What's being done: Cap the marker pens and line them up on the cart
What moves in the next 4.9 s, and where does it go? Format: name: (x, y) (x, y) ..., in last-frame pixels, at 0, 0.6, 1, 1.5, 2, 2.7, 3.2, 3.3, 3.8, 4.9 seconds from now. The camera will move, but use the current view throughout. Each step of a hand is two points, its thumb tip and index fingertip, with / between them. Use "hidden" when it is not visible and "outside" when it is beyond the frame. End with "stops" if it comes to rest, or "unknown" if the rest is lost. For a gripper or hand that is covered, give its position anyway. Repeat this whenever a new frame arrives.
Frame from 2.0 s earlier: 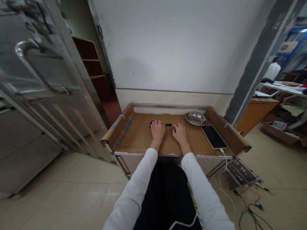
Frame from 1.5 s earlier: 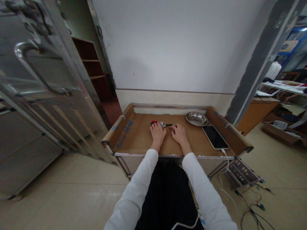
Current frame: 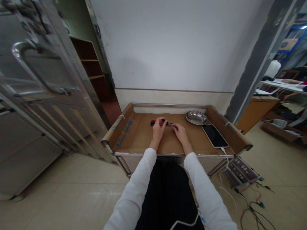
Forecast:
black marker pen: (153, 125) (153, 125) (153, 125) (153, 125) (153, 125) (153, 125) (153, 125) (153, 125) (156, 124) (170, 125)
left hand: (166, 121)/(164, 119) (166, 120)/(163, 119) (166, 121)/(164, 121) (169, 128)/(169, 127) (168, 127)/(169, 125) (169, 126)/(168, 126) (169, 125)/(169, 127) (169, 125)/(169, 127) (162, 123)/(162, 122) (171, 126)/(171, 123)
right hand: (173, 127)/(171, 126) (173, 127)/(171, 126) (178, 124)/(177, 124) (178, 124)/(177, 124) (175, 128)/(174, 127) (176, 128)/(173, 125) (178, 128)/(176, 128) (179, 128)/(176, 128) (177, 129)/(174, 128) (174, 128)/(171, 124)

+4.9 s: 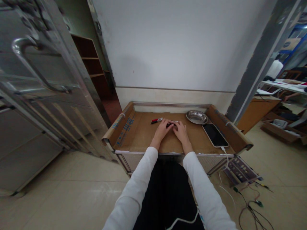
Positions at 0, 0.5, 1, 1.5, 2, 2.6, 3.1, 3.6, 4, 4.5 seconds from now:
black marker pen: (156, 121) (156, 121) (156, 121) (156, 121) (156, 121) (156, 121) (156, 121) (159, 121) (159, 121) (172, 123)
left hand: (172, 125)/(171, 122) (166, 120)/(165, 117) (164, 119)/(163, 117) (170, 125)/(170, 125) (167, 126)/(169, 125) (169, 127)/(168, 127) (169, 126)/(168, 127) (157, 125)/(156, 122) (156, 123)/(157, 122) (167, 122)/(169, 121)

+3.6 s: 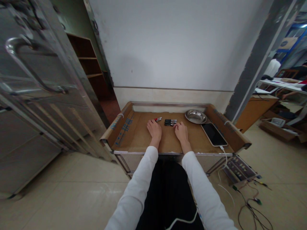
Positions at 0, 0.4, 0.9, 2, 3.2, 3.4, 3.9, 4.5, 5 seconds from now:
black marker pen: (157, 121) (157, 121) (170, 123) stops
left hand: (156, 125)/(155, 122) (155, 123)/(155, 122) (166, 122)/(168, 121) (162, 119)/(161, 117) (169, 127)/(169, 127) stops
right hand: (178, 126)/(174, 128) (177, 126)/(174, 124) (171, 127)/(171, 120) (170, 126)/(169, 126) (177, 122)/(176, 123) (176, 122)/(174, 123) (172, 125)/(171, 125) (172, 127)/(172, 125) (176, 126)/(174, 127)

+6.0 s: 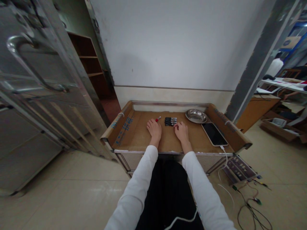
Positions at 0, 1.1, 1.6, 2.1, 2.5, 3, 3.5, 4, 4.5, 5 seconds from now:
red marker pen: (157, 119) (170, 123) (174, 122) (174, 124) (172, 126) stops
left hand: (157, 123)/(155, 122) (166, 120)/(164, 116) (163, 119)/(164, 119) (170, 127)/(170, 127) (170, 127)/(169, 126) (167, 125)/(168, 125) (169, 127)/(169, 127) (166, 125)/(167, 124) (161, 125)/(159, 120) (161, 125)/(160, 121)
right hand: (177, 126)/(174, 127) (173, 126)/(170, 124) (176, 123)/(173, 121) (178, 122)/(176, 119) (175, 124)/(173, 120) (171, 128)/(170, 124) (174, 127)/(173, 126) (180, 125)/(179, 123) stops

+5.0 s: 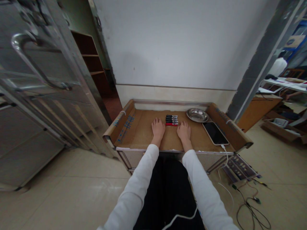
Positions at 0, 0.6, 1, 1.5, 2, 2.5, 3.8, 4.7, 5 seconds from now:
red marker pen: (172, 125) (172, 125) (173, 125) (172, 125) (173, 125) (172, 123) (175, 124) (171, 121) (161, 120)
left hand: (162, 124)/(161, 119) (162, 124)/(163, 121) (167, 125)/(168, 124) (170, 127)/(170, 126) (171, 125)/(171, 124) (170, 122)/(171, 120) (173, 127)/(174, 125) (170, 122)/(170, 121) (162, 119)/(162, 120)
right hand: (181, 126)/(180, 123) (181, 126)/(180, 123) (180, 125)/(179, 124) (175, 126)/(175, 126) (175, 125)/(176, 125) (175, 123)/(174, 123) (178, 122)/(177, 121) (175, 125)/(172, 116) (176, 126)/(172, 122)

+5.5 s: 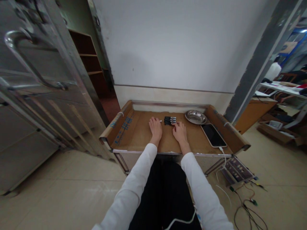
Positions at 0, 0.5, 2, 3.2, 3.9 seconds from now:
black marker pen: (170, 123) (170, 123) (171, 124) (169, 122) (159, 122)
left hand: (157, 121)/(159, 121) (163, 124)/(166, 123) (167, 126)/(171, 123) (168, 124)/(169, 123) (157, 123)/(158, 122)
right hand: (175, 128)/(172, 125) (175, 128)/(175, 126) (174, 126)/(172, 125) (175, 127)/(172, 118) (170, 128)/(169, 123)

